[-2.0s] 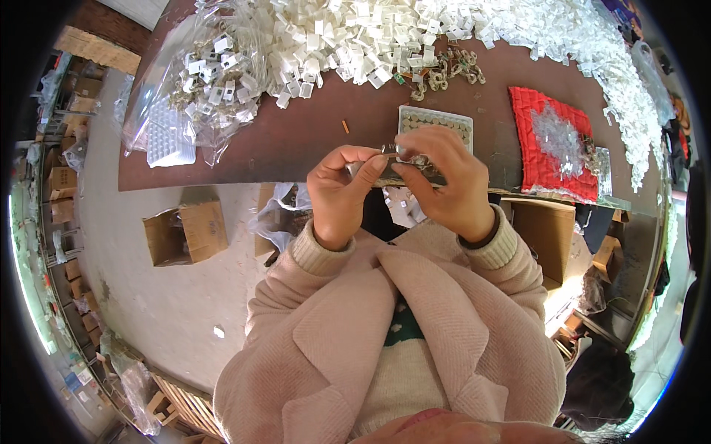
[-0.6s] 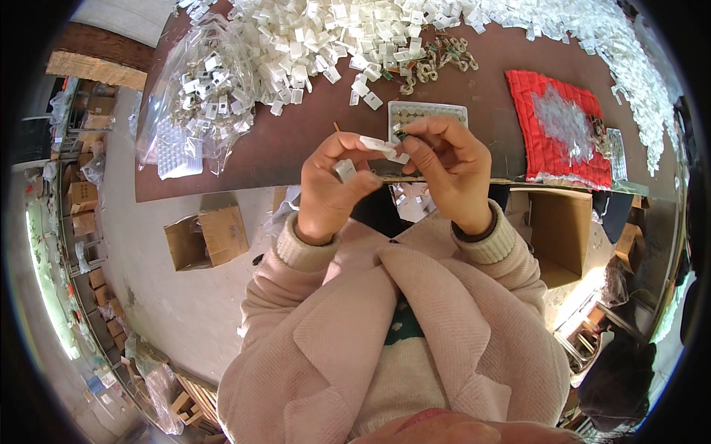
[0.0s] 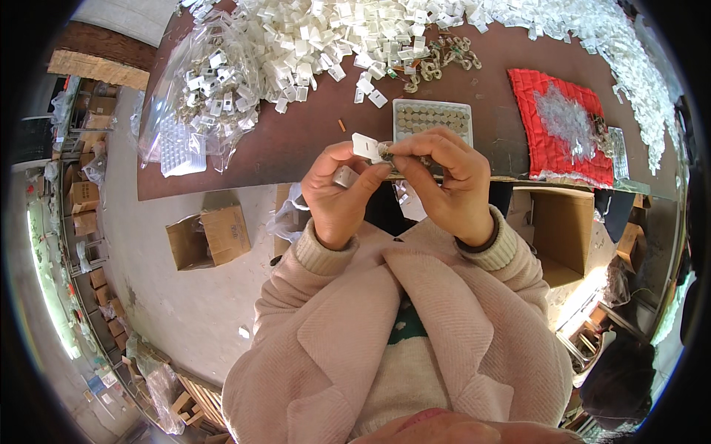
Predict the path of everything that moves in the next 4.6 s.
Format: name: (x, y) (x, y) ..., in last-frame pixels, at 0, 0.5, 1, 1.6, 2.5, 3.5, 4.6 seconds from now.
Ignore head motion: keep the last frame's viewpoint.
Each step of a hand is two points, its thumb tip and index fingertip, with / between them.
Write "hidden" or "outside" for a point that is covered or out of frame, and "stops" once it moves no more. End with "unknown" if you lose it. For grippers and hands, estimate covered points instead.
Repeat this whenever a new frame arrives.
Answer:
white hinged plastic casing: (369, 149) (364, 148) (358, 142) (357, 139) (374, 150) (387, 146) (379, 142)
metal keychain clasp with LED board: (398, 154) (391, 165) (390, 166) (377, 173) (383, 190) (390, 193) (382, 188)
small white plastic casing: (345, 176) (340, 176) (342, 179) (340, 175) (353, 177) (359, 171) (353, 164)
left hand: (382, 169)/(364, 149) (376, 169)/(357, 157) (367, 166)/(350, 157) (354, 159)/(349, 154) (366, 164)/(367, 157) (376, 162)/(378, 153) (367, 152)/(370, 145)
right hand: (403, 161)/(398, 149) (395, 174)/(386, 154) (391, 174)/(387, 144) (382, 168)/(385, 140) (423, 131)/(419, 120) (400, 159)/(390, 144) (416, 133)/(404, 116)

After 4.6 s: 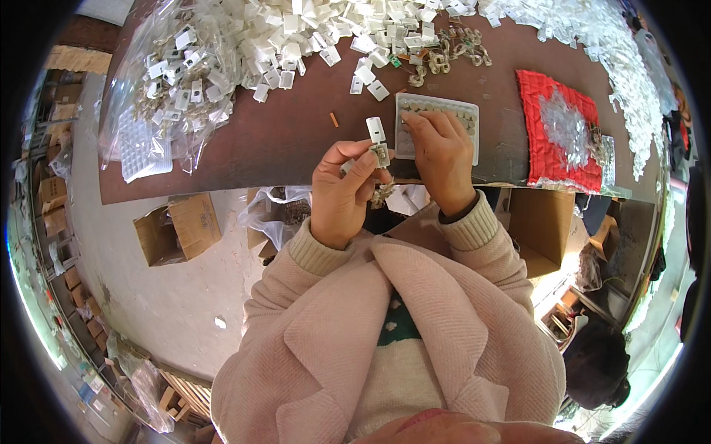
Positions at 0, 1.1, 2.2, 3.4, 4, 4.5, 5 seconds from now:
white hinged plastic casing: (379, 142) (394, 162) (403, 178) (434, 178) (432, 189) (418, 177) (326, 164)
metal keychain clasp with LED board: (381, 194) (395, 212) (409, 215) (431, 213) (426, 218) (413, 207) (338, 198)
small white plastic casing: (348, 166) hidden hidden hidden (393, 192) (379, 186) hidden
white hinged plastic casing: (375, 88) (375, 88) (375, 88) (375, 88) (375, 88) (375, 88) (368, 72)
left hand: (364, 153)/(368, 144) (377, 173)/(380, 159) (381, 171)/(392, 160) (423, 175)/(426, 156) (423, 186)/(423, 170) (406, 183)/(409, 166) (315, 146)/(332, 132)
right hand: (417, 131)/(407, 112) (405, 151)/(402, 138) (428, 209)/(423, 187) (487, 179)/(483, 162) (443, 196)/(449, 178) (433, 184)/(438, 178) (368, 78)/(364, 62)

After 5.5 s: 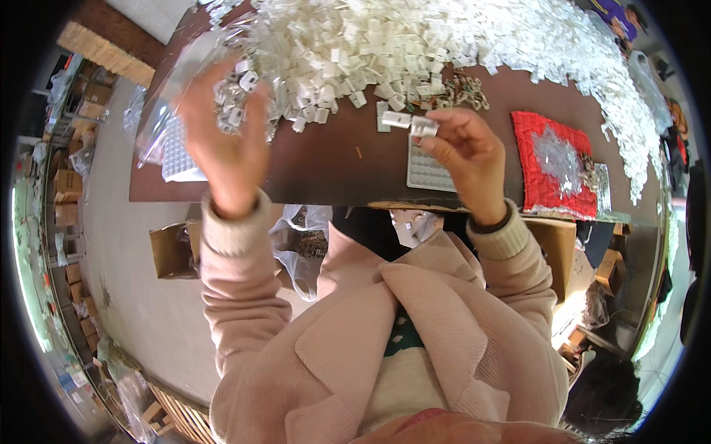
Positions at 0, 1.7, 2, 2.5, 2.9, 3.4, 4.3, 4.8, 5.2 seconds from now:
white hinged plastic casing: (409, 123) (397, 188) (425, 192) (407, 186) (394, 180) (391, 179) (395, 183) (398, 181) (396, 175)
metal keychain clasp with LED board: hidden (483, 106) (449, 189) (428, 187) (422, 195) (415, 198) (414, 212) (415, 213) (410, 216)
left hand: (254, 80)/(233, 61) (397, 199)/(397, 189) (420, 206)/(423, 185) (402, 199)/(410, 180) (400, 198)/(393, 177) (395, 201)/(384, 188) (395, 203)/(384, 191) (393, 197)/(389, 187) (388, 187)/(387, 176)
right hand: (420, 144)/(427, 116) (485, 107)/(490, 101) (456, 184)/(451, 169) (435, 196)/(436, 179) (428, 196)/(432, 188) (419, 206)/(418, 194) (420, 204)/(427, 195) (415, 216)/(415, 198) (440, 164)/(437, 155)

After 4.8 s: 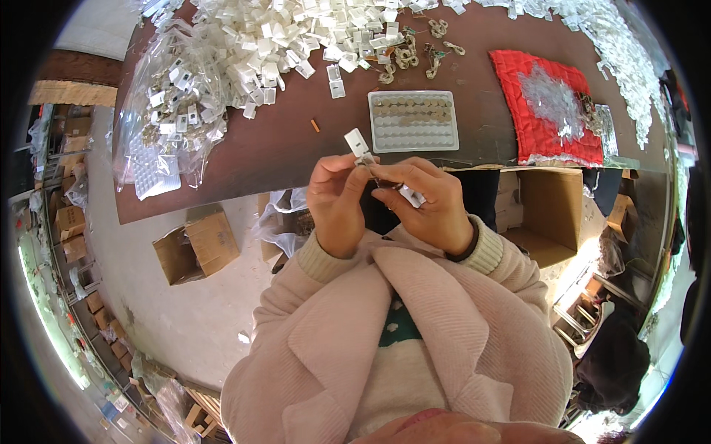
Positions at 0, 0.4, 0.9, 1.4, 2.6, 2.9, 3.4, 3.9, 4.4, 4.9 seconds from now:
metal keychain clasp with LED board: (384, 183) (382, 187) (386, 184) (389, 196) (368, 188) (375, 192) (376, 196) (372, 191) (365, 193) (369, 204)
left hand: (357, 169)/(351, 158) (351, 158)/(348, 147) (354, 159)/(354, 145) (359, 163)/(361, 149) (340, 153)/(341, 145) (344, 159)/(343, 150) (347, 160)/(351, 152) (342, 153)/(350, 148) (334, 153)/(347, 147) (347, 163)/(352, 153)
right hand: (385, 187)/(379, 167) (412, 122)/(407, 111) (395, 143)/(393, 132) (394, 166)/(384, 154) (388, 122)/(378, 112) (368, 149)/(364, 142) (374, 155)/(367, 147) (374, 160)/(365, 146) (371, 164)/(365, 154) (379, 158)/(370, 151)

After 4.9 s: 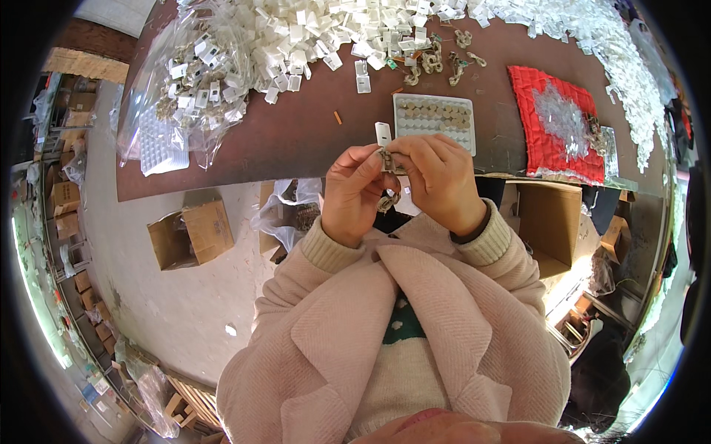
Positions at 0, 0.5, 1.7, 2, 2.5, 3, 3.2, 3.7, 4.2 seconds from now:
white hinged plastic casing: (384, 145) (382, 146) (386, 160) (381, 159) (413, 164) (417, 164) (414, 165) (418, 167) (422, 170)
metal keychain clasp with LED board: (387, 200) (384, 198) (398, 203) (393, 203) (416, 201) (421, 201) (418, 202) (422, 203) (433, 201)
left hand: (369, 157)/(374, 148) (367, 160)/(371, 151) (361, 157)/(382, 145) (365, 163)/(386, 150) (397, 157)/(411, 157) (401, 156)/(414, 156) (400, 158)/(410, 154) (401, 160)/(415, 159) (409, 162)/(419, 159)
right hand: (401, 155)/(395, 147) (395, 155)/(393, 134) (400, 174)/(399, 163) (403, 176)/(398, 165) (543, 143)/(549, 131) (543, 155)/(545, 147) (556, 150)/(559, 142) (540, 154)/(543, 149) (559, 144)/(560, 135)

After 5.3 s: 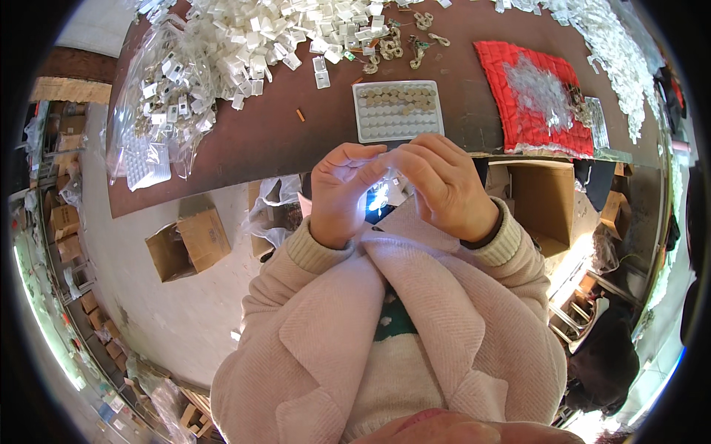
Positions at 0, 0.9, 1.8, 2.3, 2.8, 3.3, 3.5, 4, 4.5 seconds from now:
white hinged plastic casing: (386, 163) (300, 149) hidden hidden (316, 147) (311, 165) (310, 169) (308, 169) (305, 172)
metal keychain clasp with LED board: (379, 198) (323, 177) (335, 174) (332, 177) (354, 175) hidden hidden hidden hidden
white hinged plastic casing: (321, 72) (321, 72) (315, 122) (312, 125) (329, 115) (324, 137) (325, 140) (317, 134) (315, 134)
metal keychain clasp with LED board: (366, 64) hidden (354, 55) (380, 42) (342, 121) (354, 145) (353, 151) (346, 164) (339, 176)
left hand: (379, 166)/(377, 151) (289, 144)/(301, 127) (306, 134)/(310, 123) (309, 136)/(313, 125) (335, 137)/(328, 120) (338, 156)/(321, 137) (340, 161)/(322, 146) (332, 156)/(313, 144) (322, 163)/(313, 152)
right hand: (401, 179)/(389, 157) (326, 72)/(323, 71) (359, 61)/(363, 52) (376, 49)/(370, 37) (357, 127)/(349, 111) (364, 147)/(353, 134) (360, 154)/(348, 137) (351, 163)/(338, 136) (350, 164)/(343, 143)

